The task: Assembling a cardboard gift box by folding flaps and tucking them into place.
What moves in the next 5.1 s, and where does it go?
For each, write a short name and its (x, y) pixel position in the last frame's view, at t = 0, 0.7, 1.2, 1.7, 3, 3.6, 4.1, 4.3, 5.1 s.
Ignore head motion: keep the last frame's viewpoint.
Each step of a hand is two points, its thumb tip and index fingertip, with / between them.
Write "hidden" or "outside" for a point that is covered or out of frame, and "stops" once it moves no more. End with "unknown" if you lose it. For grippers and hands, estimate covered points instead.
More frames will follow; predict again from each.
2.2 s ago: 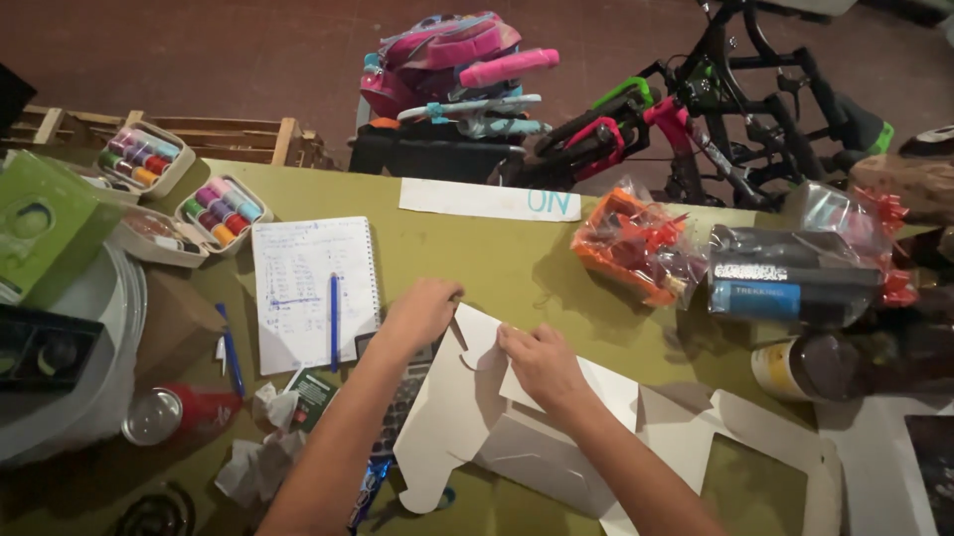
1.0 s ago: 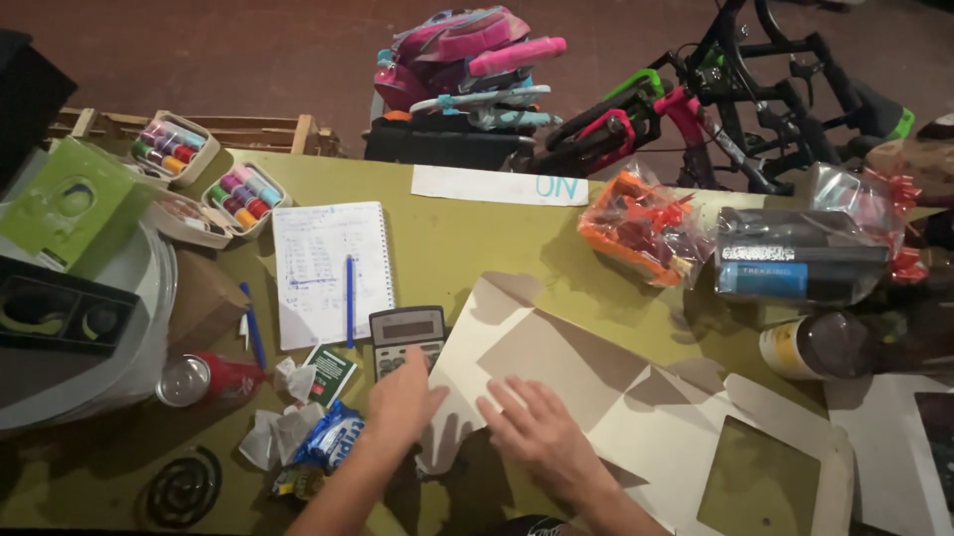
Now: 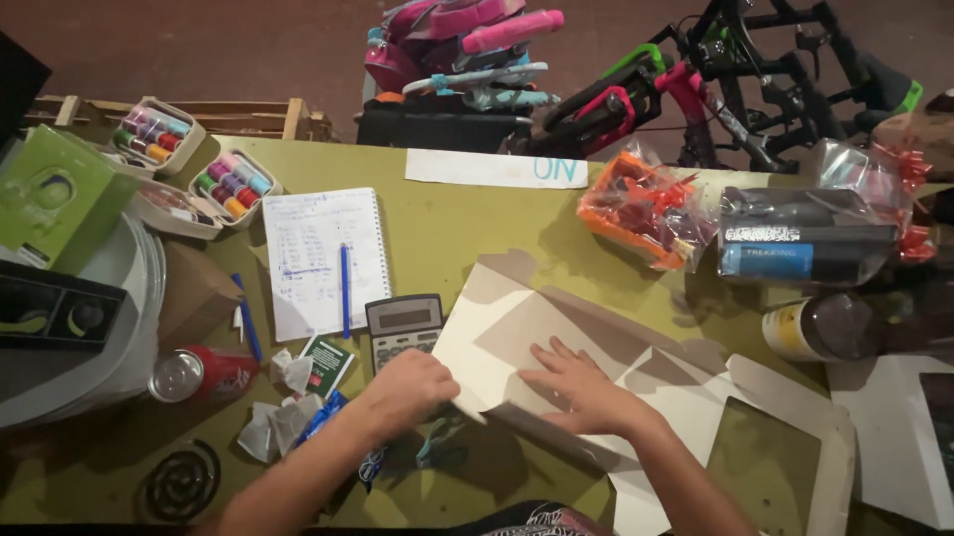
white cardboard gift box with window lid: (619, 393) (629, 402) (648, 407) (644, 405) (636, 418) (639, 425) (648, 430) (652, 432) (659, 436)
left hand: (448, 403)/(449, 398) (470, 387)/(445, 310) (534, 407)/(519, 348) (524, 424)/(514, 352) (479, 400)/(477, 395) (500, 404)/(491, 400) (521, 422)/(520, 425) (525, 424)/(527, 422) (552, 313)/(554, 268)
right hand: (542, 421)/(518, 377) (536, 452)/(528, 363) (541, 402)/(555, 306) (538, 400)/(562, 318) (570, 408)/(570, 397) (556, 442)/(541, 417) (559, 441)/(553, 421) (563, 442)/(553, 423) (618, 333)/(644, 275)

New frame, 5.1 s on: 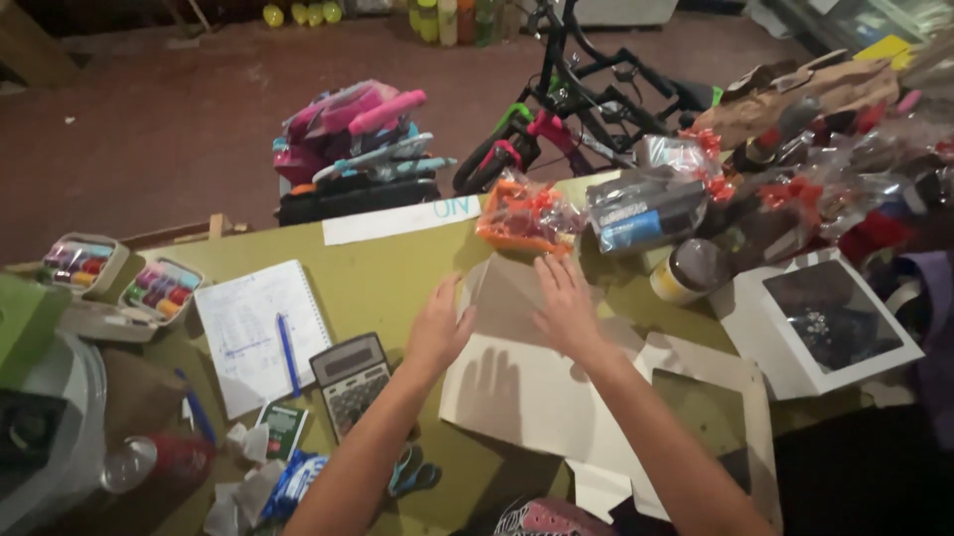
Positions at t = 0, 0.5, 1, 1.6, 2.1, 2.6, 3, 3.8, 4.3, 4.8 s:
left hand: (472, 314)/(462, 276) (466, 295)/(486, 276) (468, 310)/(477, 312) (475, 314)/(472, 323) (472, 325)/(470, 336) (474, 334)/(472, 344) (478, 318)/(476, 318) (496, 303)/(502, 299) (552, 456)/(575, 437) (559, 487)/(571, 465)
right hand: (535, 319)/(536, 262) (517, 343)/(519, 344) (521, 339)/(529, 344) (512, 333)/(524, 343) (511, 339)/(526, 351) (504, 339)/(521, 354) (520, 314)/(528, 318) (655, 377)/(667, 353) (691, 513)/(695, 514) (683, 497)/(682, 498)

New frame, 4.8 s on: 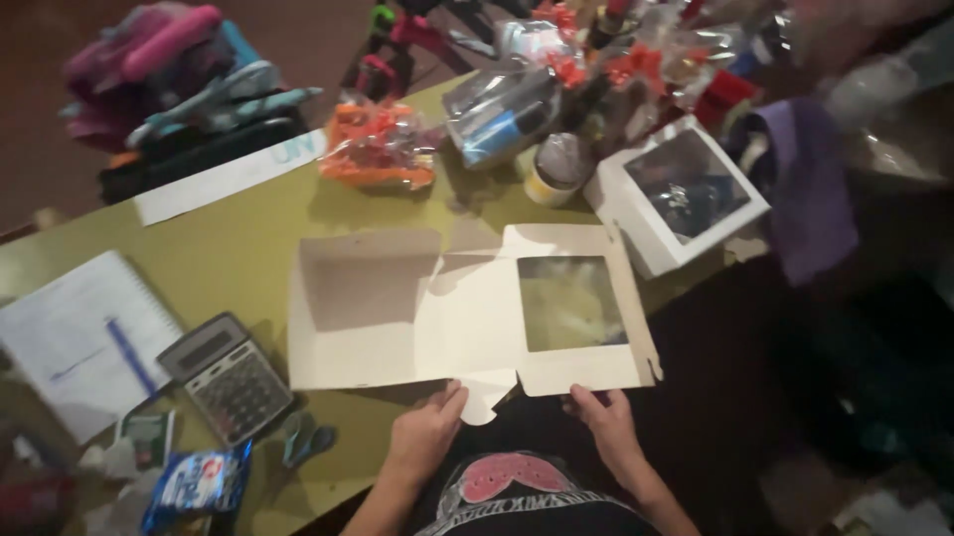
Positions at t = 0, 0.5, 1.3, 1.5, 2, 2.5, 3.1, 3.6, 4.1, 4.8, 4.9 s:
white cardboard gift box with window lid: (465, 313) (458, 323) (451, 315) (421, 304) (431, 303) (413, 294) (400, 299) (385, 294) (356, 291) (399, 305) (417, 312)
left hand: (457, 413)/(463, 390) (387, 385)/(388, 384) (394, 379)/(392, 372) (397, 404)/(391, 390) (391, 380)/(392, 379) (385, 384)/(393, 367) (393, 387)/(401, 357) (393, 379)/(403, 365) (403, 384)/(405, 371) (392, 373)/(407, 364) (383, 352)/(397, 337)
right hand: (574, 388)/(575, 389) (518, 432)/(526, 398) (475, 396)/(476, 380) (441, 391)/(450, 377) (448, 374)/(463, 370) (441, 371)/(459, 371) (430, 372)/(440, 371) (436, 376)/(438, 370) (420, 376)/(424, 379) (413, 460)/(431, 448) (408, 488)/(436, 474)

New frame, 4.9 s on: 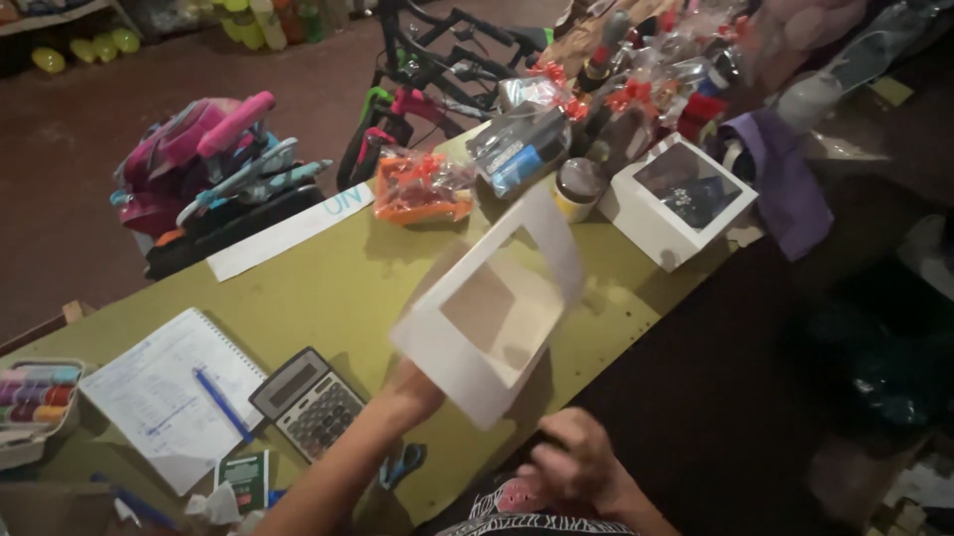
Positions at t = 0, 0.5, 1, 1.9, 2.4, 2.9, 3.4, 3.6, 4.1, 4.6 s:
white cardboard gift box with window lid: (486, 313) (493, 312) (487, 319) (448, 294) (435, 293) (443, 306) (446, 306) (448, 303) (455, 307) (458, 301)
left hand: (456, 358)/(467, 343) (417, 312)/(402, 296) (453, 294)/(440, 243) (404, 437)/(410, 389) (387, 396)/(402, 378) (378, 395)/(388, 393) (386, 410)/(375, 396) (380, 414)/(380, 407) (389, 392)/(400, 393) (404, 369)/(415, 370)
right hand: (524, 458)/(544, 442) (575, 369)/(592, 333) (508, 435)/(502, 415) (419, 387)/(406, 360) (384, 363)/(380, 358) (439, 393)/(435, 370) (467, 385)/(470, 375) (466, 386)/(470, 377) (478, 377)/(487, 365) (465, 380)/(475, 373)

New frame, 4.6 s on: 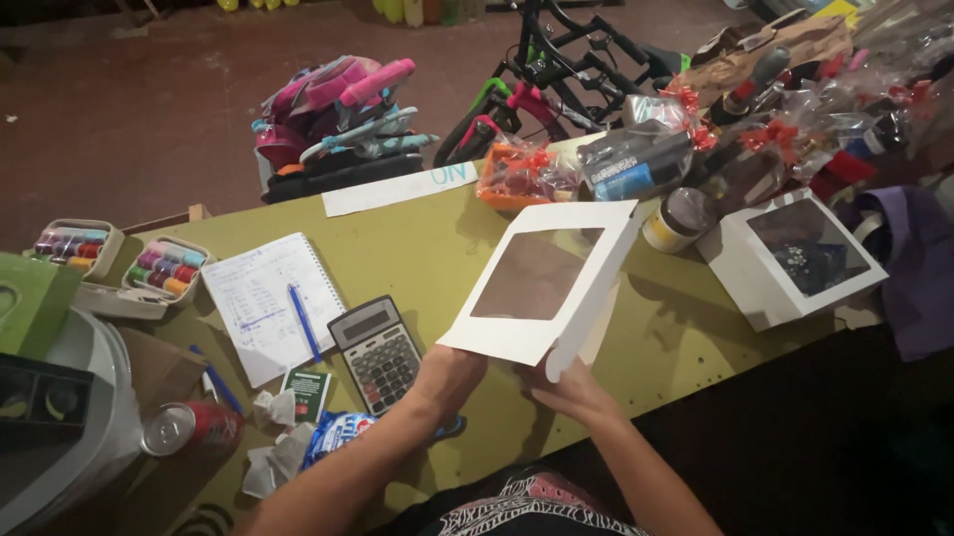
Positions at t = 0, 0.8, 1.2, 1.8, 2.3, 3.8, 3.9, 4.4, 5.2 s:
white cardboard gift box with window lid: (537, 295) (543, 297) (546, 297) (548, 297) (547, 296) (552, 288) (554, 285) (604, 312) (574, 339)
left hand: (470, 343)/(478, 347) (482, 330)/(491, 330) (482, 329)/(492, 329) (477, 331)/(489, 333) (478, 331)/(491, 335) (521, 332)/(513, 338) (523, 335)/(514, 342) (507, 342)/(511, 329) (518, 241)/(500, 249)
right hand: (522, 371)/(532, 368) (536, 387)/(550, 349) (534, 377)/(541, 343) (528, 345)/(523, 324) (537, 317)/(523, 308) (516, 352)/(528, 340) (532, 333)/(522, 320) (525, 367)/(519, 340) (670, 334)/(700, 317)

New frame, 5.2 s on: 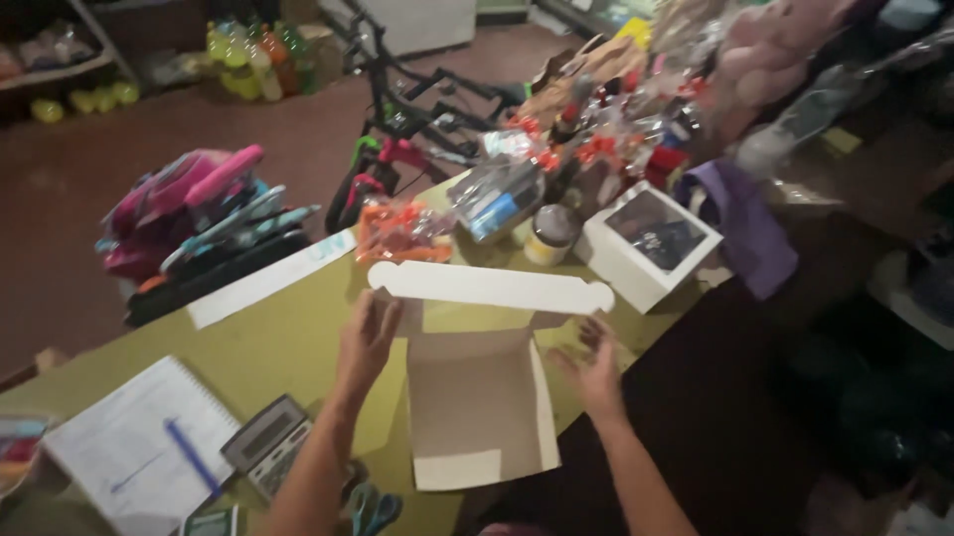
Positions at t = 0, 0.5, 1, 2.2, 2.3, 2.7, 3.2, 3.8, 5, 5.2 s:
white cardboard gift box with window lid: (480, 380) (457, 339) (462, 374) (440, 363) (436, 363) (437, 356) (439, 354) (439, 357) (442, 366) (444, 369)
left hand: (398, 304)/(383, 317) (463, 227)/(455, 213) (539, 390)/(560, 341) (462, 417)/(456, 397) (459, 415)/(456, 396) (481, 460)/(463, 400) (477, 432)/(478, 433) (487, 402)/(491, 391) (528, 407)/(501, 377) (523, 406)/(511, 364)
right hand: (565, 346)/(586, 321) (523, 386)/(510, 392) (532, 444)/(503, 461) (493, 470)/(501, 403) (495, 458)/(508, 396) (517, 433)/(520, 406) (523, 413)/(520, 402) (522, 406)/(502, 373) (470, 316)/(476, 294) (477, 307)/(475, 297)

